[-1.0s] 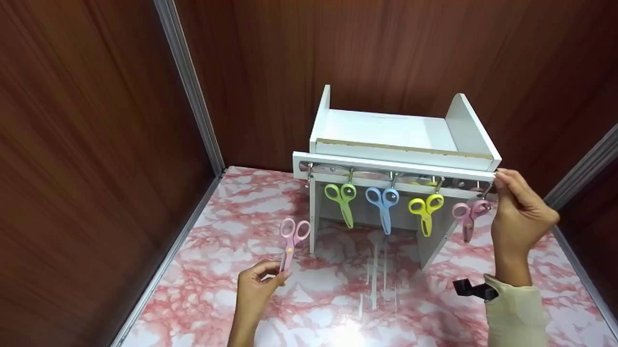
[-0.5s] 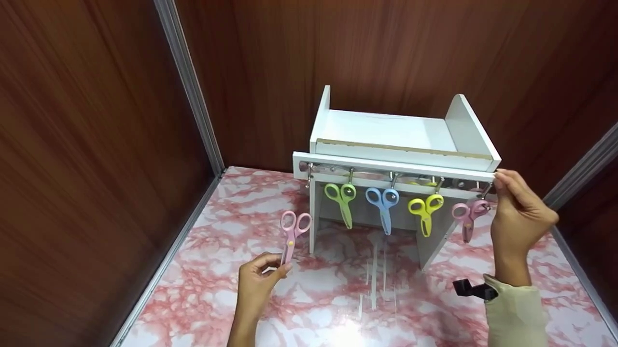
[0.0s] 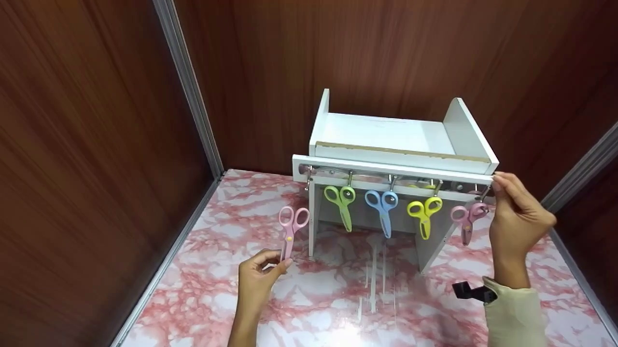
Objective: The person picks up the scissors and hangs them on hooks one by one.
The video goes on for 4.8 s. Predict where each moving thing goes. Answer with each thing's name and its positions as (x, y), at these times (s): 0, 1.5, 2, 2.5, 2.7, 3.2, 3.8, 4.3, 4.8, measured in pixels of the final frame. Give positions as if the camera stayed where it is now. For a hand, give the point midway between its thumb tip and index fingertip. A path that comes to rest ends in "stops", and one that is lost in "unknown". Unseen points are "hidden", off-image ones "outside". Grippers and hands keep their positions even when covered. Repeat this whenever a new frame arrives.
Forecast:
light pink scissors: (291, 230) (294, 215) (296, 210) (296, 207) (296, 206) (299, 204) (302, 203) (308, 200) (308, 200)
left hand: (294, 254) (298, 240) (300, 234) (302, 231) (301, 229) (303, 224) (311, 227) (314, 225) unknown

